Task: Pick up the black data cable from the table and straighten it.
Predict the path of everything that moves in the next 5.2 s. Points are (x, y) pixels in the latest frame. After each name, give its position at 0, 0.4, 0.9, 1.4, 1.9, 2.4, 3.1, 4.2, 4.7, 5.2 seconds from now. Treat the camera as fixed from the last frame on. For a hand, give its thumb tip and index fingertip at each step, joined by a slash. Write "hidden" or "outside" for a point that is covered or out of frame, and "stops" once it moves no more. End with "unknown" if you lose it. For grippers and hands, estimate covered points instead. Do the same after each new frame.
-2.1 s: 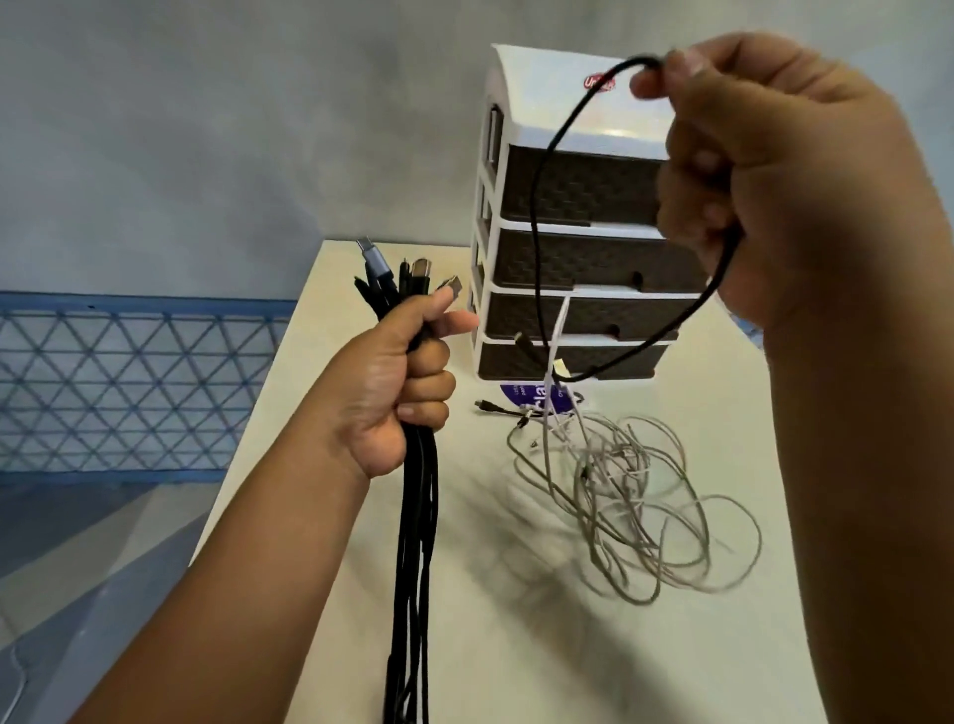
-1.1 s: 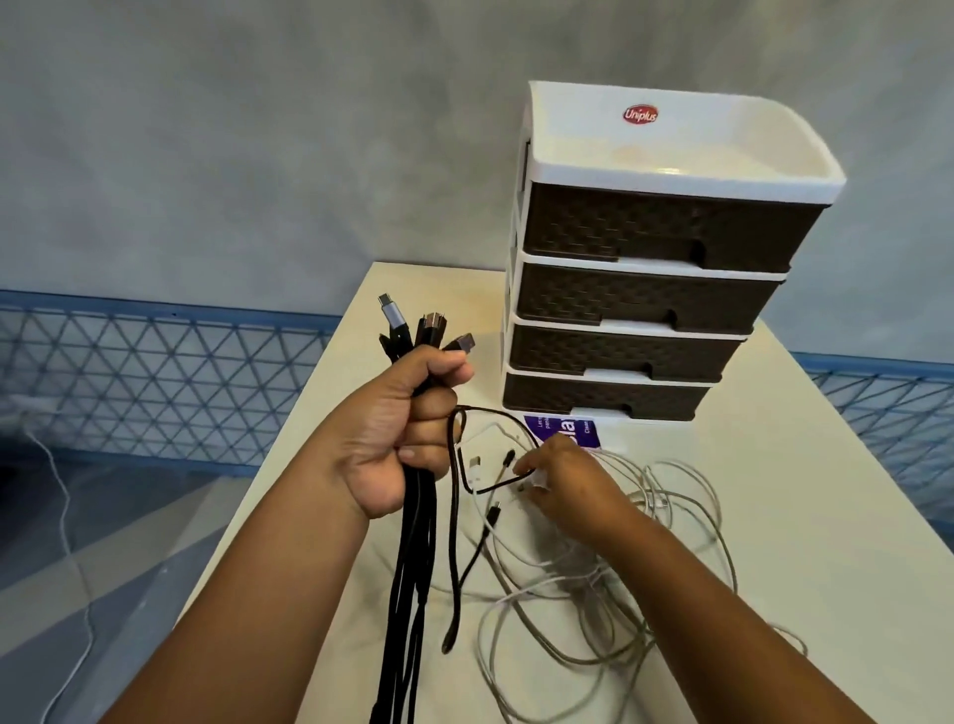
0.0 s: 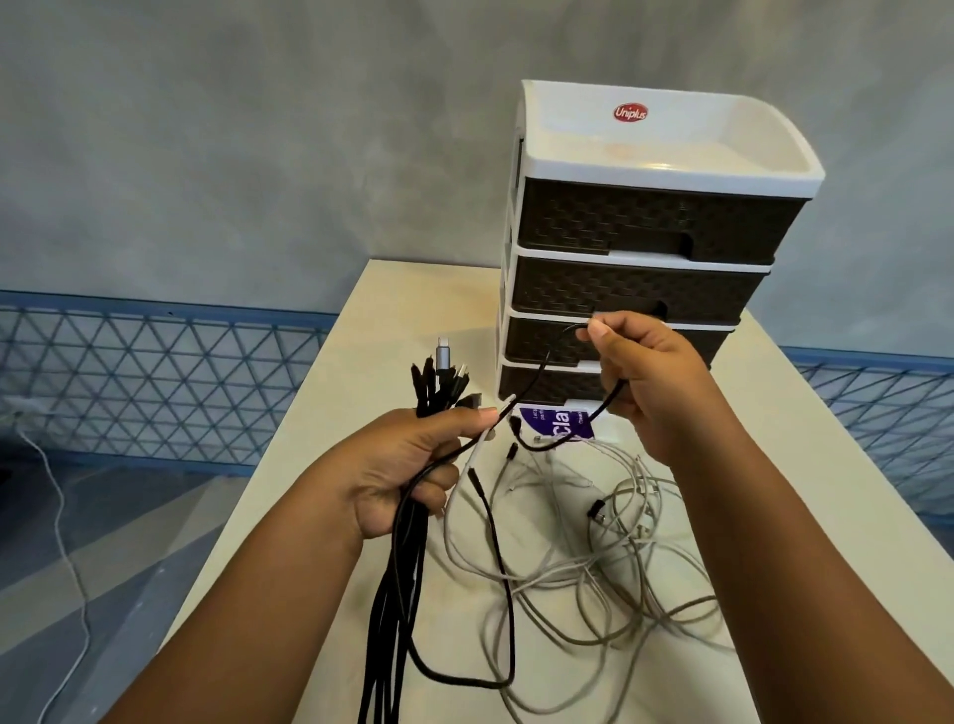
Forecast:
bundle of black cables: (407, 537) (403, 539) (407, 542) (364, 513) (371, 514) (367, 512) (379, 503) (342, 539) (355, 549) outside
single black data cable: (440, 466) (429, 478) (425, 520) (338, 491) (332, 509) (453, 464) (390, 523) (430, 617) (464, 638) outside
tangle of white cables: (596, 560) (596, 560) (574, 575) (587, 551) (608, 554) stops
left hand: (502, 423)/(487, 427) (498, 424)/(468, 439) (512, 445)/(494, 447) (421, 374)/(396, 396) (435, 389)/(415, 408) (417, 343)/(418, 388) (369, 328)/(390, 341) (301, 311)/(311, 337) (332, 308)/(337, 340) (361, 326)/(362, 442)
right hand: (592, 325)/(576, 332) (574, 378)/(564, 360) (505, 415)/(511, 406) (634, 465)/(628, 442) (512, 292)/(459, 366) (515, 235)/(481, 233) (380, 514)/(373, 536) (475, 573)/(486, 581) (545, 565)/(542, 587) outside

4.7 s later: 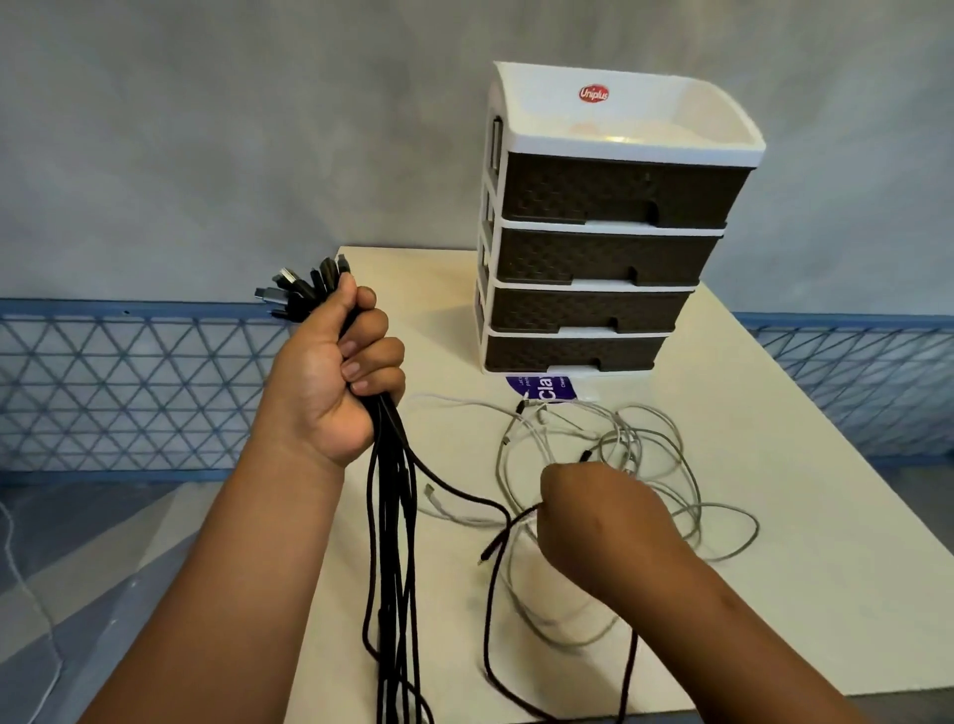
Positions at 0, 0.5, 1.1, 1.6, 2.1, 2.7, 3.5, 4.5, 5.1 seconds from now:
bundle of black cables: (394, 493) (488, 626) outside outside outside outside outside outside outside
single black data cable: (499, 560) outside outside outside hidden hidden hidden hidden hidden
left hand: (354, 274)/(365, 302) (434, 262)/(452, 350) unknown
right hand: (558, 500)/(559, 517) (603, 690)/(578, 685) outside outside unknown

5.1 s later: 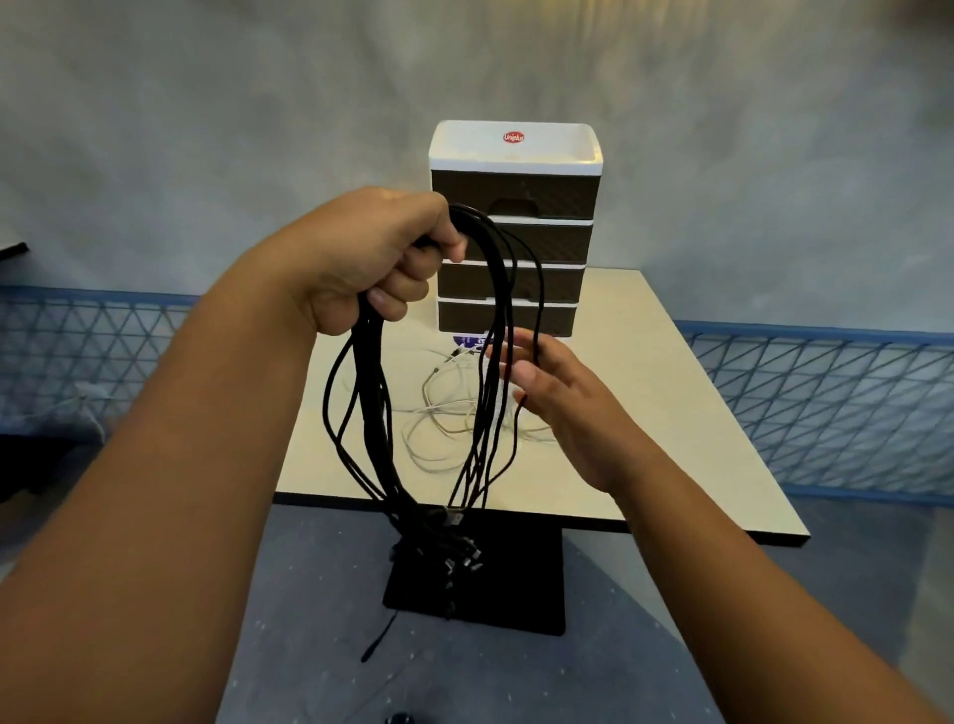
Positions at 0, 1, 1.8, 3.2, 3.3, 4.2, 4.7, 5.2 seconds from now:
bundle of black cables: (447, 254) (400, 248) (422, 246) (350, 347) (349, 356) (322, 374) (325, 390) (345, 360)
tangle of white cables: (455, 403) (475, 383) (454, 350) (480, 376) stops
left hand: (445, 236)/(449, 255) (393, 247)/(390, 255) (417, 249)/(414, 256) (242, 334)/(230, 336) (247, 356)/(231, 358) (218, 377)/(196, 380) (231, 414)/(213, 414) (256, 388)/(250, 393)
right hand: (511, 367)/(498, 342) (446, 437)/(461, 391) (488, 312)/(461, 340) (408, 365)/(425, 382) (407, 370)/(426, 382) (363, 377)/(384, 386) (363, 382)/(382, 389) (403, 361)/(407, 370)

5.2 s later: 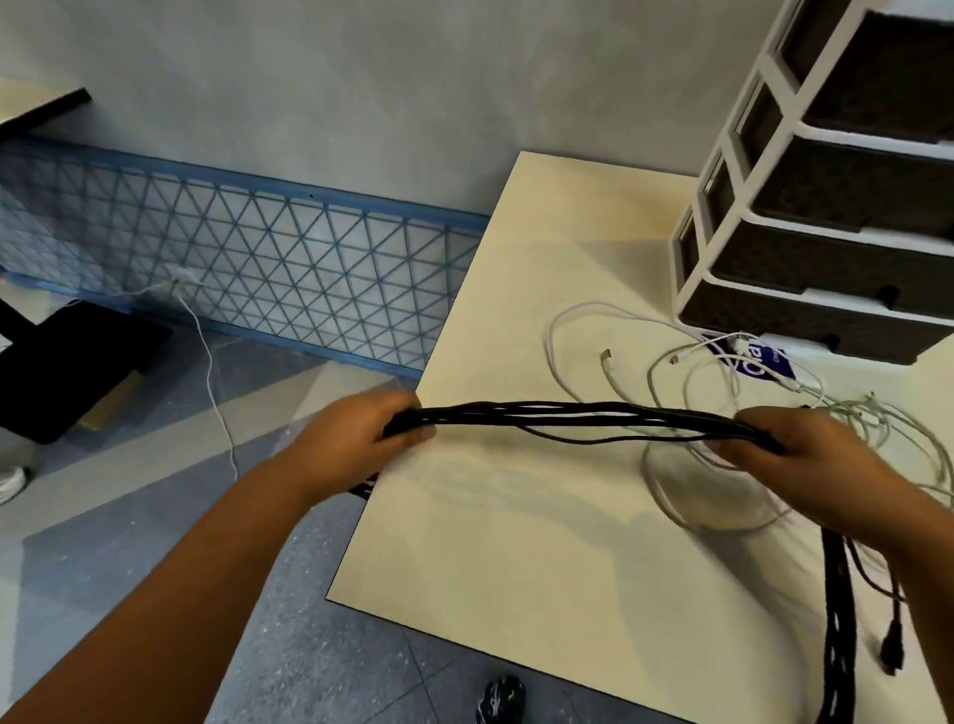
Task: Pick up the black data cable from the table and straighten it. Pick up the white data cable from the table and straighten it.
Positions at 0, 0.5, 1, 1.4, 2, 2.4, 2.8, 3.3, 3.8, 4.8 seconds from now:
bundle of black cables: (596, 418) (681, 446) (738, 459) (772, 506) (759, 543) (782, 545) (770, 546) (787, 551) (756, 549) (756, 549)
left hand: (435, 429)/(422, 431) (624, 515)/(610, 381) (758, 474)/(748, 474) (750, 503)/(742, 502) (746, 572)/(745, 567) (846, 583)/(813, 559) (897, 609)/(831, 549) (947, 688)/(848, 530) outside/(861, 522) (771, 459)/(713, 419)
right hand: (708, 443)/(717, 463) (769, 480)/(778, 495) (899, 606)/(953, 620) outside outside outside outside outside outside outside

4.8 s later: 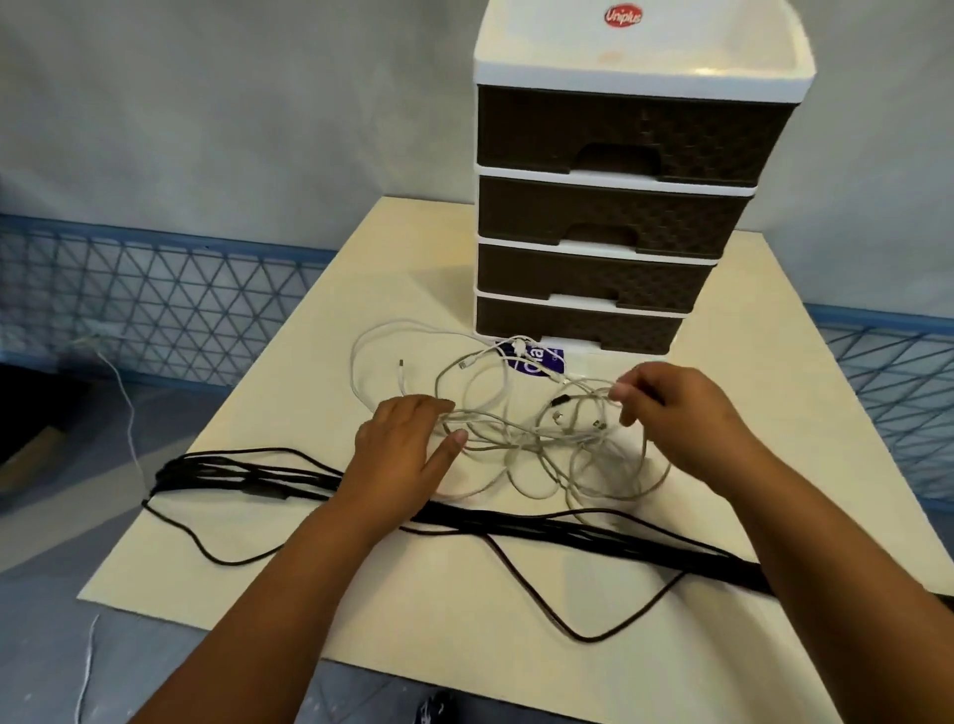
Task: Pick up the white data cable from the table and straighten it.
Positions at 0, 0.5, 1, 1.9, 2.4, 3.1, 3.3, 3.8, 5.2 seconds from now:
off-white data cable: (611, 411) (597, 80) (692, 6) outside outside (600, 27) (645, 20) outside outside
thin white data cable: (514, 396) (548, 358) (516, 328) (551, 311) (579, 343) (541, 333) (522, 340) (521, 395) (521, 395)
tangle of white cables: (522, 422) (552, 431) stops
left hand: (463, 432)/(453, 408) (484, 330)/(517, 362) (471, 243)/(499, 222) outside outside (553, 216)/(554, 248) (524, 260)/(518, 261) (473, 302)/(472, 283) (642, 650)/(688, 661)
right hand: (613, 386)/(611, 404) outside outside (861, 276)/(851, 290) (613, 232)/(612, 220) (623, 121)/(605, 134) (687, 78)/(672, 92) outside outside

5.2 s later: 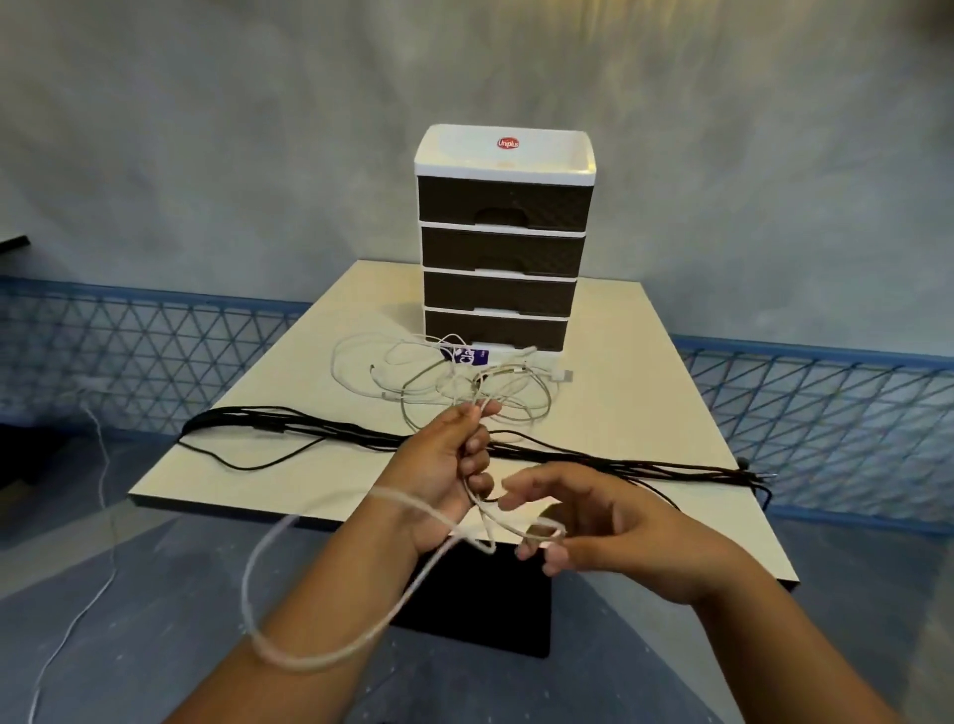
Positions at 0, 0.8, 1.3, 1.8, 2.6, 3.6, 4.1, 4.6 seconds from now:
off-white data cable: (388, 575) (507, 620) (538, 571) (503, 507) (387, 406) (399, 372) (381, 366) (399, 373)
thin white data cable: (455, 366) (455, 366) (455, 366) (454, 373) (452, 384) (422, 323) (438, 358) (490, 293)
left hand: (480, 407)/(500, 408) (440, 517)/(462, 528) (501, 397)/(545, 424) (463, 322)/(492, 330) (366, 264)/(388, 265) (390, 257)/(412, 275) (331, 224)/(346, 234) (344, 229)/(362, 238)
right hand: (543, 551)/(506, 499) (564, 405)/(540, 423) (505, 453)/(504, 488) (483, 428)/(469, 450) (452, 400)/(442, 388) (408, 275)/(410, 281) (439, 371)/(441, 374) (494, 253)/(490, 256)

